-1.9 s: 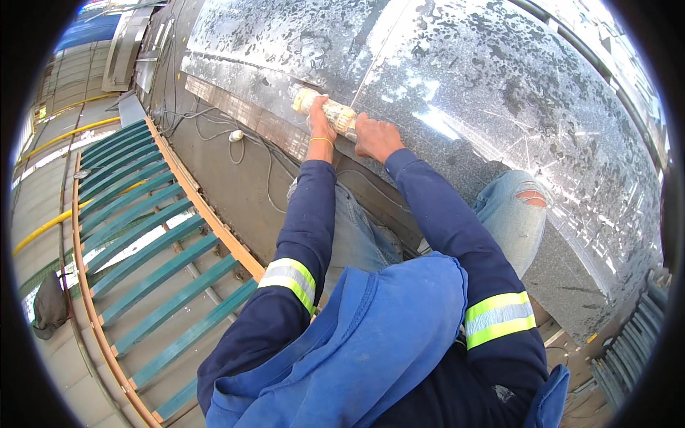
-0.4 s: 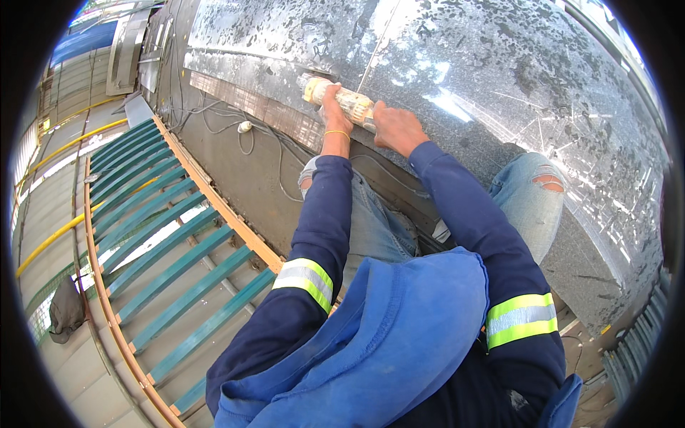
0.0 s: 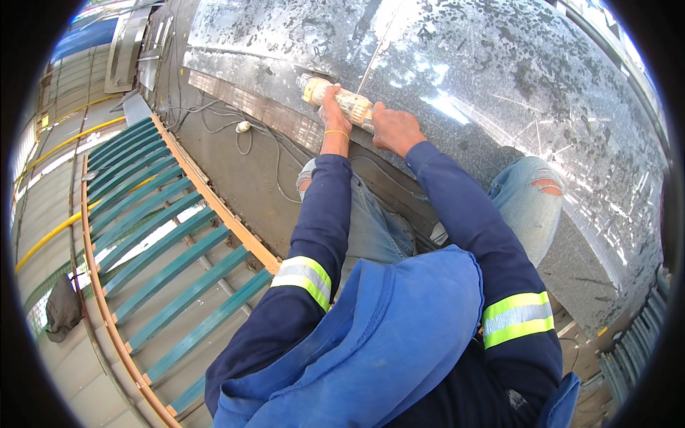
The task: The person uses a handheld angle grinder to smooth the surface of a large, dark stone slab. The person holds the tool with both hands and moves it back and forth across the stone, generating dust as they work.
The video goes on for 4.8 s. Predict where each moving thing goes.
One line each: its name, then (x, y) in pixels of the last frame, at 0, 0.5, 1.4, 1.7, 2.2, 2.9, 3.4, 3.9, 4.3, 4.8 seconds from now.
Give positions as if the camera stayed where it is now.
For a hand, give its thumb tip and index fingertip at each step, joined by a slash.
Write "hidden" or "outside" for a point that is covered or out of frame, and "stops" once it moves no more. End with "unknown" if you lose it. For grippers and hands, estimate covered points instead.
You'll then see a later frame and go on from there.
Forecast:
yellow angle grinder: (341, 102) (346, 104) (343, 102) (349, 104) (344, 104) (346, 102) (348, 104) (352, 106) (354, 106) (358, 102)
left hand: (337, 85)/(339, 86) (342, 88)/(343, 90) (339, 85)/(340, 87) (345, 88)/(345, 89) (340, 86)/(340, 87) (341, 85)/(342, 87) (342, 88)/(343, 89) (345, 89)/(346, 90) (348, 89)/(349, 90) (357, 83)/(359, 85)
right hand: (384, 134)/(385, 119) (387, 144)/(391, 123) (384, 138)/(386, 120) (390, 145)/(393, 125) (384, 141)/(387, 120) (385, 141)/(389, 119) (386, 144)/(390, 121) (392, 142)/(395, 126) (392, 147)/(397, 125) (401, 132)/(402, 112)

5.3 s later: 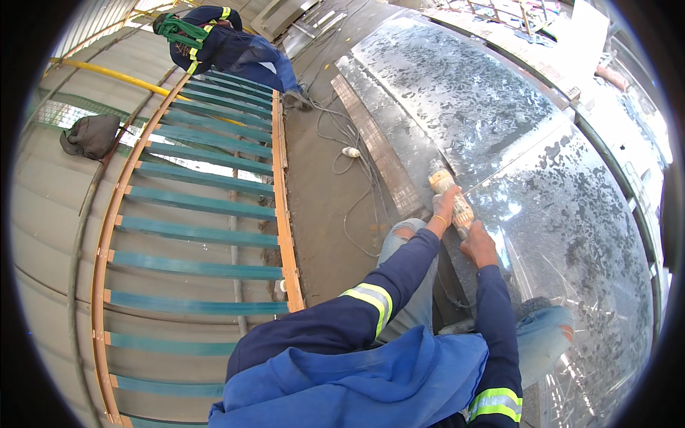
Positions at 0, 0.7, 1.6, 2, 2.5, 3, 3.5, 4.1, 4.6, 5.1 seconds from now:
right hand: (471, 239)/(477, 232) (468, 241)/(476, 232) (470, 245)/(478, 237) (465, 243)/(475, 233) (465, 245)/(473, 235) (462, 253)/(475, 240) stops

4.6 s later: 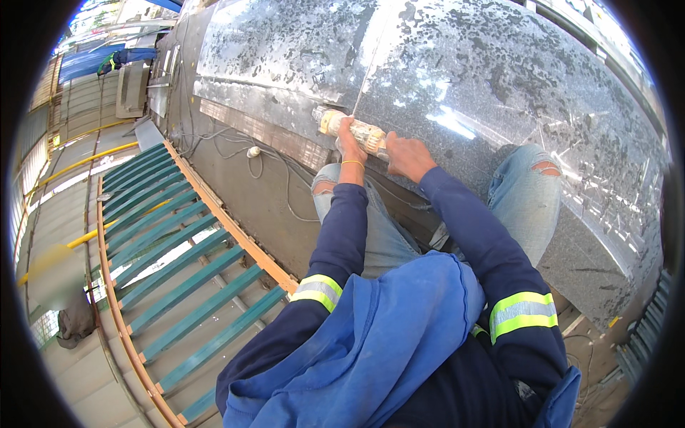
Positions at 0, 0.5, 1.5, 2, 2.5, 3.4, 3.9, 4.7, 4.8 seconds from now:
right hand: (395, 166)/(396, 147) (391, 163)/(394, 144) (399, 168)/(401, 148) (406, 169)/(407, 151) (402, 172)/(404, 150) (400, 170)/(404, 149) (410, 165)/(410, 150) (408, 163)/(409, 148) (404, 162)/(405, 145)

